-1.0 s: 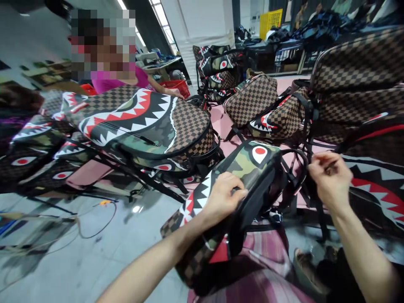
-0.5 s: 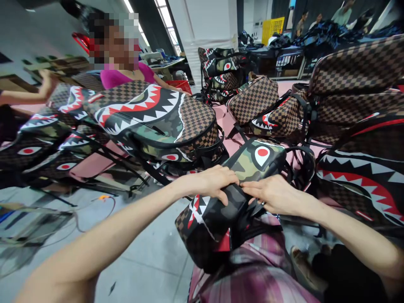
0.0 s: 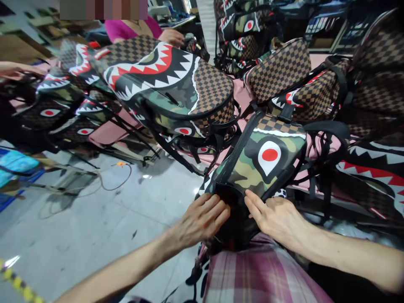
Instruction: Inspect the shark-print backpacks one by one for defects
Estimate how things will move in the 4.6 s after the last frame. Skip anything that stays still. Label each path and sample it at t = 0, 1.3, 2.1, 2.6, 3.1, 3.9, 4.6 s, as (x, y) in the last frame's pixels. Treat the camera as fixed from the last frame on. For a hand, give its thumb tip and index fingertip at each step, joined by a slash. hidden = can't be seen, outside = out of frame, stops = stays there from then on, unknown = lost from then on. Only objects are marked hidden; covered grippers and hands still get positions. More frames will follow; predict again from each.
camo and checkered shark backpack: (256, 173) (299, 119) (321, 125) (307, 136) (306, 145) (313, 139) (310, 145)
small thread snips: hidden outside (347, 146) hidden hidden hidden outside
left hand: (226, 209)/(227, 211) (258, 167)/(257, 169) (295, 96)/(288, 56) (291, 108)/(265, 53) (299, 100)/(300, 62) (389, 126)/outside (333, 138)/(355, 79)
right hand: (264, 210)/(245, 197) (386, 97)/(384, 93) (334, 124)/(324, 134) (291, 86)/(283, 83) (309, 81)/(303, 63) outside outside/(374, 33)

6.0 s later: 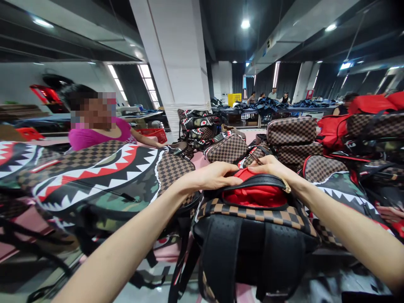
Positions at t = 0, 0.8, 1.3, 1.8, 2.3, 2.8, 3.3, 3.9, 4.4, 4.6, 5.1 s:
camo and checkered shark backpack: (254, 231) (255, 233) (251, 234) (249, 240) (258, 229) (260, 208) (256, 211) (257, 213) (256, 210) (260, 214) (245, 240)
small thread snips: hidden hidden (296, 147) (279, 171) (279, 170) (277, 147) (297, 191) (295, 183) (298, 190) (318, 204) (266, 212)
left hand: (244, 180)/(239, 184) (237, 182)/(233, 182) (242, 178)/(239, 180) (238, 173)/(234, 183) (291, 238)/(284, 227) (258, 169)/(249, 174) (262, 165)/(253, 173) (241, 188)/(244, 193) (247, 205)/(246, 200) (251, 220)/(250, 214) (248, 204)/(247, 203)
right hand: (247, 171)/(248, 174) (253, 183)/(247, 179) (276, 162)/(281, 169) (267, 183)/(266, 189) (270, 176)/(267, 181) (271, 150)/(267, 154) (282, 187)/(283, 196) (281, 189)/(272, 180) (283, 197)/(289, 200) (300, 210)/(301, 215) (257, 210)/(266, 212)

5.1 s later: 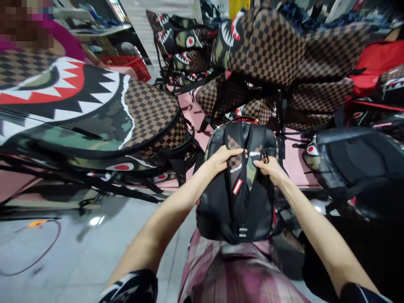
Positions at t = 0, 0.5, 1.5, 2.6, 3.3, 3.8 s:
camo and checkered shark backpack: (239, 181) (239, 182) (239, 185) (239, 183) (231, 184) (231, 183)
small thread snips: (264, 158) (263, 163) (263, 198) (264, 205) (223, 173) hidden
left hand: (246, 148)/(245, 148) (242, 165)/(239, 162) (235, 228)/(231, 215) (234, 232)/(230, 217) (210, 173)/(212, 172) (205, 173)/(207, 177)
right hand: (255, 156)/(265, 158) (252, 166)/(262, 168) (253, 204)/(262, 203) (254, 215)/(255, 205) (222, 176)/(221, 169) (215, 174)/(215, 174)

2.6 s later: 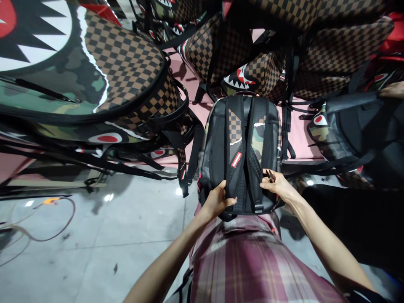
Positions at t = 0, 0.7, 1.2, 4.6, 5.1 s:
camo and checkered shark backpack: (243, 156) (234, 156) (234, 155) (284, 107) (280, 115)
small thread snips: (270, 176) (225, 144) hidden (342, 156) (359, 122)
left hand: (239, 202)/(234, 189) (211, 146)/(213, 145) (205, 146)/(208, 151) unknown
right hand: (259, 185)/(259, 177) (225, 147)/(223, 140) (216, 147)/(216, 146) (315, 151)/(308, 132) (335, 111)/(321, 117)

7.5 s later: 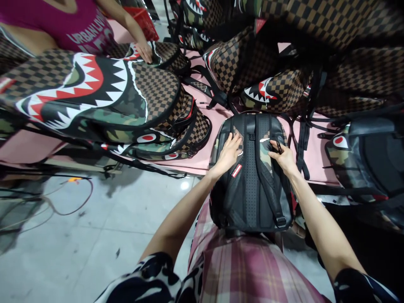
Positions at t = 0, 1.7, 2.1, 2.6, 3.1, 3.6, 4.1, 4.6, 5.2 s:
camo and checkered shark backpack: (251, 173) (254, 163) (252, 164) (252, 165) (251, 166) (250, 170) (251, 170) stops
small thread snips: (276, 146) (290, 117) (289, 115) (289, 117) (265, 135) (239, 162) (253, 151) (251, 150) (241, 155)
left hand: (239, 150)/(243, 137) (229, 110)/(230, 109) (227, 111)/(230, 108) (228, 111)/(232, 107) (230, 139)/(227, 144) (234, 141)/(228, 148) (234, 146)/(231, 152) (236, 157)/(237, 151) (227, 152)/(227, 155)
right hand: (268, 152)/(270, 141) (278, 117)/(285, 122) (278, 119)/(286, 124) (279, 119)/(285, 124) (277, 133)/(271, 124) (241, 157)/(235, 156) (242, 149)/(245, 155) (241, 149)/(245, 156) (241, 157)/(242, 152)

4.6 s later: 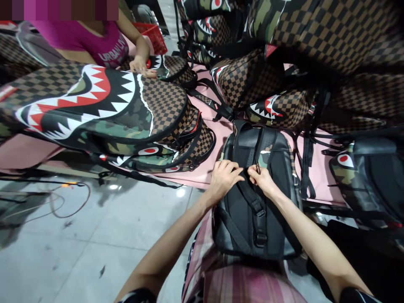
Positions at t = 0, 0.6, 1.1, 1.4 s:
small thread snips: (258, 168) (246, 172) (241, 171) (242, 170)
left hand: (241, 175)/(243, 169) (231, 169)/(231, 172) stops
right hand: (247, 168)/(250, 174) (246, 174)/(247, 169) (241, 172)/(241, 169) (240, 171)/(239, 166)

